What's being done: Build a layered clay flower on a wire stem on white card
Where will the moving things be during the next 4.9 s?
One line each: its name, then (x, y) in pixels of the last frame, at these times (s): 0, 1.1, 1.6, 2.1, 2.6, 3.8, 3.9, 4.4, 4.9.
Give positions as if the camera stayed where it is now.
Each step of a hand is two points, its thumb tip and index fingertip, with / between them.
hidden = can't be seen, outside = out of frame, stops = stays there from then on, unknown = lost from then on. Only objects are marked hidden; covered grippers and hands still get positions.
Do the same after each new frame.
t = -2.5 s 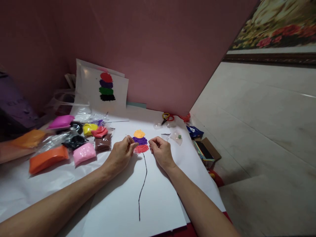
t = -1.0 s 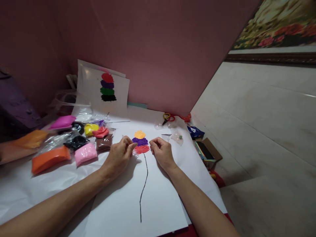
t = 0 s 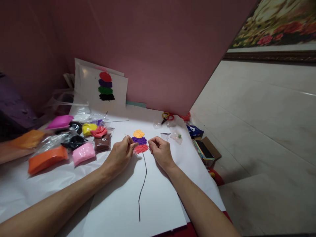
clear plastic fork: (130, 145) (129, 145) (129, 144) (127, 144) (130, 145) (138, 147) (140, 146) (148, 144) (145, 145)
left hand: (136, 142)/(133, 148) (135, 142)/(131, 148) (134, 143)/(130, 148) (133, 142)/(129, 147) (136, 143)/(132, 147) (135, 146)/(137, 148) (138, 151)/(141, 153) (156, 189)/(146, 191) (143, 192)/(147, 193)
right hand: (149, 141)/(149, 145) (149, 141)/(149, 146) (150, 141)/(149, 146) (150, 141)/(149, 146) (149, 141)/(149, 146) (142, 149)/(138, 142) (139, 153)/(134, 145) (146, 141)/(145, 146) (143, 142)/(145, 146)

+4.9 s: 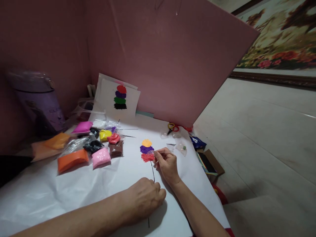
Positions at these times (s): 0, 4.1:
clear plastic fork: (156, 154) (163, 157)
right hand: (155, 151)/(156, 155) (157, 158)/(157, 160)

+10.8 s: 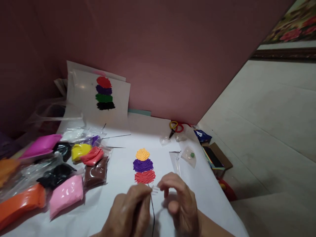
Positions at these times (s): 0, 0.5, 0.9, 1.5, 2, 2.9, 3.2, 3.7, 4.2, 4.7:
clear plastic fork: (142, 192) (131, 169) (130, 166) (132, 167) (133, 168) stops
right hand: (175, 210)/(162, 187) (168, 175)/(160, 178) (164, 174)/(158, 179) (164, 170)/(159, 178) stops

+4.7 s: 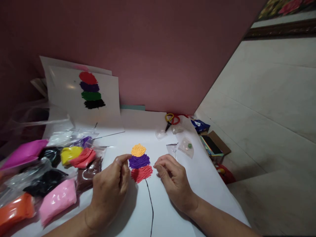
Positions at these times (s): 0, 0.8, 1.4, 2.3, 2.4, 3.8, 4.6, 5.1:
clear plastic fork: (125, 169) (125, 168) (125, 169) (125, 168) (125, 168) (120, 173) (128, 172) (129, 171)
left hand: (126, 163)/(131, 157) (124, 162)/(129, 156) (126, 165)/(131, 158) (124, 163)/(129, 157) (124, 163)/(129, 157) (132, 168)/(134, 181) (139, 169)/(140, 182) (138, 169)/(137, 182)

